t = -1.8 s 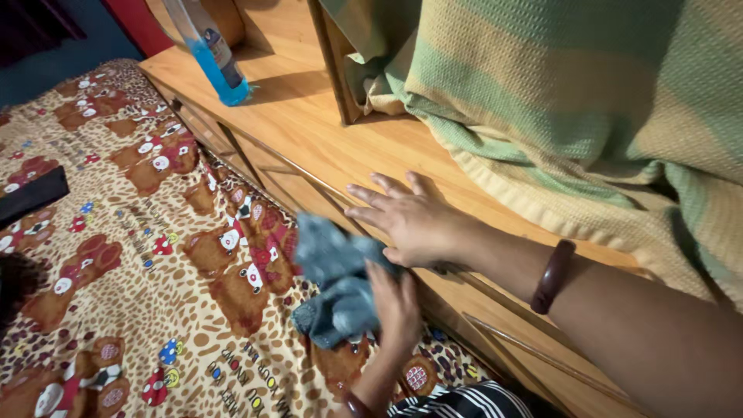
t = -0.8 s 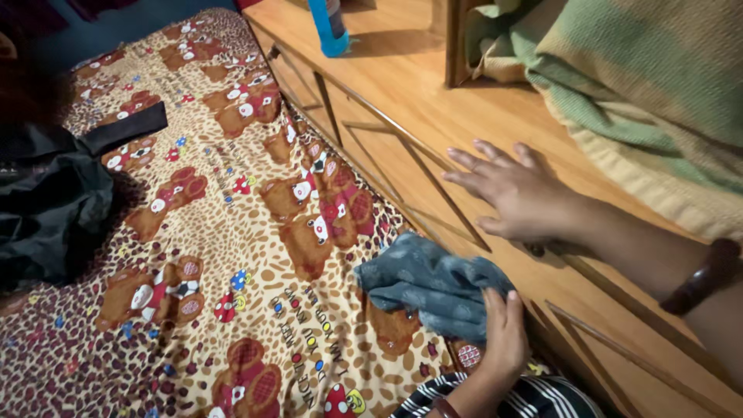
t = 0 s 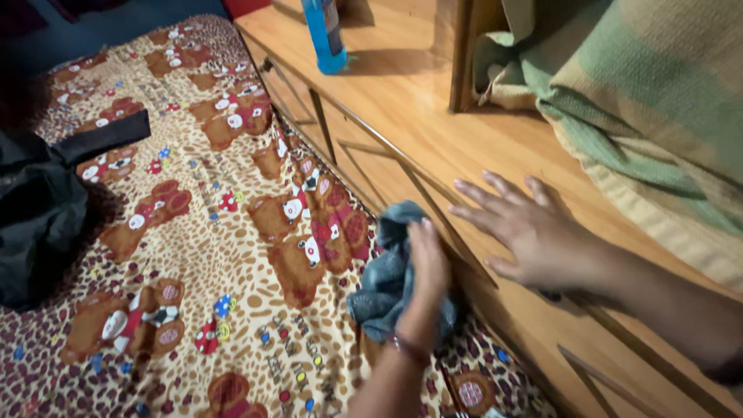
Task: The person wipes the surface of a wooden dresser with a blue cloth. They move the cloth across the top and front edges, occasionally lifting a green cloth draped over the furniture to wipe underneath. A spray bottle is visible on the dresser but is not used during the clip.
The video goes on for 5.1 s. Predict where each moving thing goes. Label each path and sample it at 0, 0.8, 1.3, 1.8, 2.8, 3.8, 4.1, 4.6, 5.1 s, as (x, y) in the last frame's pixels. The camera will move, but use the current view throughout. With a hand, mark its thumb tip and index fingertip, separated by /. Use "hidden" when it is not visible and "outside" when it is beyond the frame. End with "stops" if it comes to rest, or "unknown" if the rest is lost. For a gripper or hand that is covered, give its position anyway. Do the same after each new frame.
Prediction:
blue patterned cleaning cloth: (388, 276) (374, 241) (367, 240) (378, 242) (393, 258) (339, 352) (290, 393) (255, 353) (288, 307)
left hand: (427, 223)/(425, 217) (384, 184)/(387, 182) (387, 192)/(403, 193) (400, 191)/(415, 185) (429, 205)/(447, 208) (229, 325)/(283, 296) (169, 327)/(230, 307) (143, 257)/(203, 249) (191, 230)/(236, 211)
right hand: (486, 263)/(447, 204) (481, 258)/(443, 203) (481, 260)/(443, 203) (484, 262)/(445, 206) (478, 246)/(444, 194) (489, 245)/(470, 182) (503, 233)/(488, 176) (515, 229)/(500, 174) (517, 214)/(505, 160)

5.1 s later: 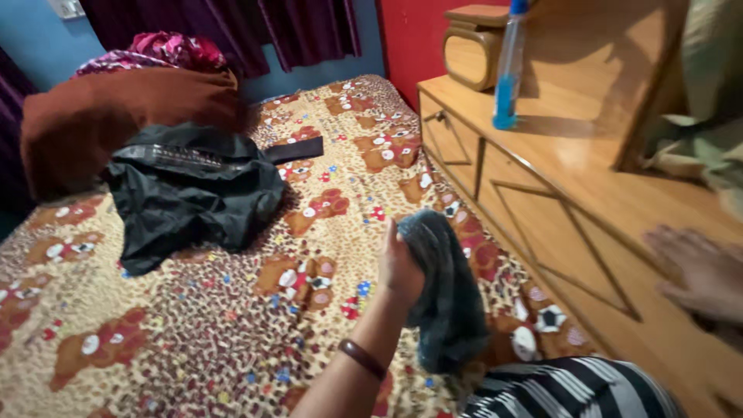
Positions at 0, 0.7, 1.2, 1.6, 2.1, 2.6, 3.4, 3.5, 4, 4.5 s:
blue patterned cleaning cloth: (445, 290) (498, 279) (529, 204) (502, 241) (459, 275) (547, 175) (590, 162) (586, 176) (583, 176) (586, 165)
green and yellow striped cloth: (711, 128) (711, 128) (711, 128) (711, 128) (711, 128) outside outside outside outside outside
left hand: (394, 217)/(427, 212) (446, 205)/(480, 200) (513, 165)/(521, 162) (504, 193)/(512, 196) (481, 218)/(478, 225) (591, 154)/(585, 144) (663, 156)/(665, 132) (658, 159)/(657, 151) (657, 153)/(655, 150) (659, 156)/(662, 137)
right hand: (651, 281)/(645, 230) (602, 240)/(586, 196) (599, 252)/(580, 204) (620, 240)/(618, 209) (613, 219)/(615, 204) (704, 151)/(725, 138) (692, 160)/(699, 142) (683, 162)/(696, 144) (679, 166)/(692, 146) (674, 163)/(688, 145)

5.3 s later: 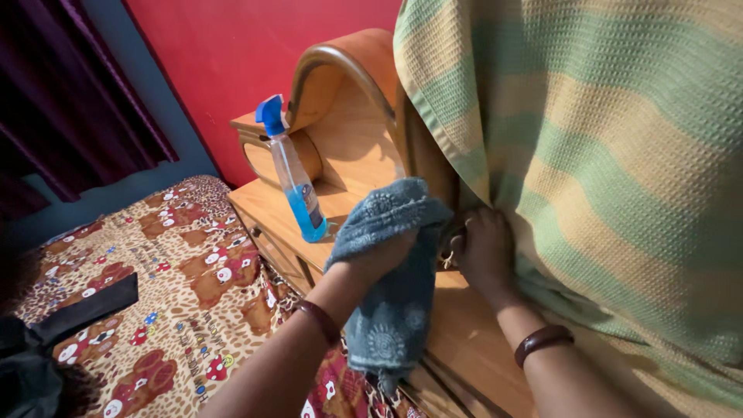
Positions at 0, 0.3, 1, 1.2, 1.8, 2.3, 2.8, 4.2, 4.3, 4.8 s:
blue patterned cleaning cloth: (390, 273) (389, 275) (393, 271) (397, 302) (414, 261) (398, 283) (407, 333) (421, 332) stops
green and yellow striped cloth: (592, 186) (596, 190) (598, 186) (596, 188) (584, 189) (587, 185) (585, 189) (571, 184) (566, 189) (573, 189)
left hand: (418, 225)/(423, 219) (419, 227)/(424, 220) (422, 211)/(427, 206) (434, 238)/(446, 236) (461, 214)/(459, 206) (452, 240)/(455, 243) (417, 281)/(422, 277) (423, 258)/(415, 248) stops
right hand: (459, 238)/(463, 226) (459, 235)/(462, 224) (463, 232)/(470, 219) (478, 224)/(482, 220) (477, 226)/(483, 226) (478, 229)/(482, 231) (480, 233)/(485, 232) (472, 233)/(482, 230) stops

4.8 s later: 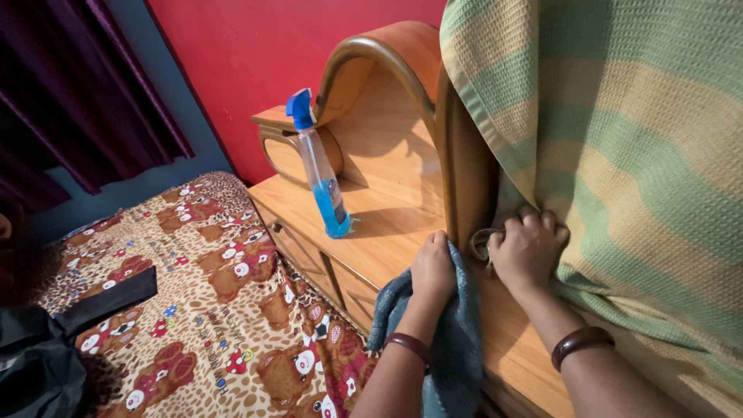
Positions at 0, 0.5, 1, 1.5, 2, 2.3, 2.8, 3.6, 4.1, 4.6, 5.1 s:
blue patterned cleaning cloth: (450, 331) (450, 335) (441, 331) (442, 337) (384, 364) (356, 404) outside (549, 410) (545, 407) (532, 406) (523, 403)
green and yellow striped cloth: (621, 186) (620, 190) (620, 195) (621, 197) (610, 195) (572, 169) (528, 229) stops
left hand: (447, 250)/(444, 244) (444, 247)/(441, 248) (434, 267)/(434, 252) (434, 250)/(440, 249) (346, 317)/(366, 299) (307, 361)/(343, 333) (298, 395)/(322, 364) (395, 357)/(391, 315) (408, 318)/(407, 290) (406, 323)/(407, 289) (404, 324)/(406, 289)
right hand: (501, 231)/(510, 228) (500, 231)/(507, 227) (499, 234)/(505, 229) (499, 235)/(505, 230) (498, 233)/(507, 233) (493, 223)/(497, 219) (368, 399)/(363, 385) (488, 283)/(489, 269) (479, 279)/(472, 265) (463, 278)/(468, 274) (463, 279)/(467, 278)

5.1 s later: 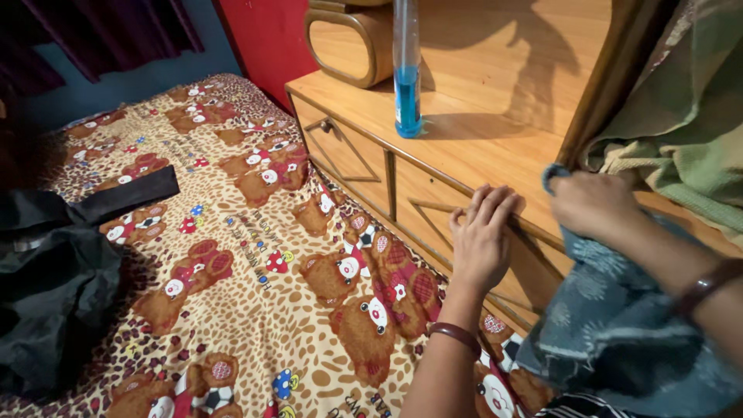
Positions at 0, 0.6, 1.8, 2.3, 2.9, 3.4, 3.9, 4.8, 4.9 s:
blue patterned cleaning cloth: (615, 319) (602, 320) (630, 335) (575, 309) (602, 319) (630, 344) (532, 389) (565, 373) (662, 357)
left hand: (503, 232)/(513, 195) (495, 230)/(510, 193) (497, 234)/(514, 195) (494, 232)/(513, 193) (489, 237)/(511, 199) (506, 305)/(530, 251) (478, 337)/(466, 308) (473, 321)/(462, 289) (456, 329)/(443, 293)
right hand: (560, 194)/(560, 195) (549, 195)/(553, 201) (586, 205)/(570, 195) (545, 181)/(544, 183) (601, 189)/(597, 178) (700, 218)/(608, 209) (583, 266)/(547, 269) (625, 269)/(584, 280) outside

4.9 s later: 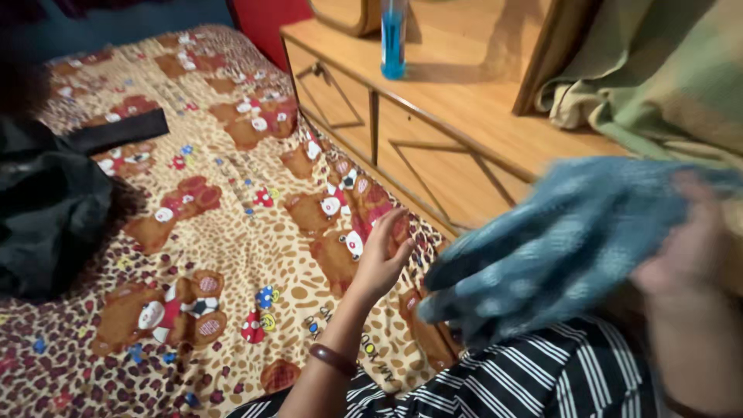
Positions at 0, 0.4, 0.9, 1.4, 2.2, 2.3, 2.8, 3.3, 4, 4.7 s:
blue patterned cleaning cloth: (569, 246) (532, 250) (458, 233) (464, 244) (483, 256) (485, 261) (449, 257) (488, 288) (486, 274) (462, 261)
left hand: (414, 241)/(405, 212) (403, 257)/(392, 226) (396, 259)/(396, 237) (392, 258)/(388, 232) (386, 256)/(371, 221) (386, 255)/(368, 219) (380, 248)/(362, 216) (375, 254)/(366, 226) (391, 275)/(387, 247) (393, 270)/(394, 245)
right hand: (656, 174)/(635, 170) (513, 173)/(545, 158) (458, 180)/(453, 161) (465, 189)/(461, 185) (501, 223)/(495, 211) (506, 233)/(503, 224) (413, 180)/(414, 175) (513, 266)/(499, 248) (505, 252)/(498, 233) (466, 213)/(459, 189)

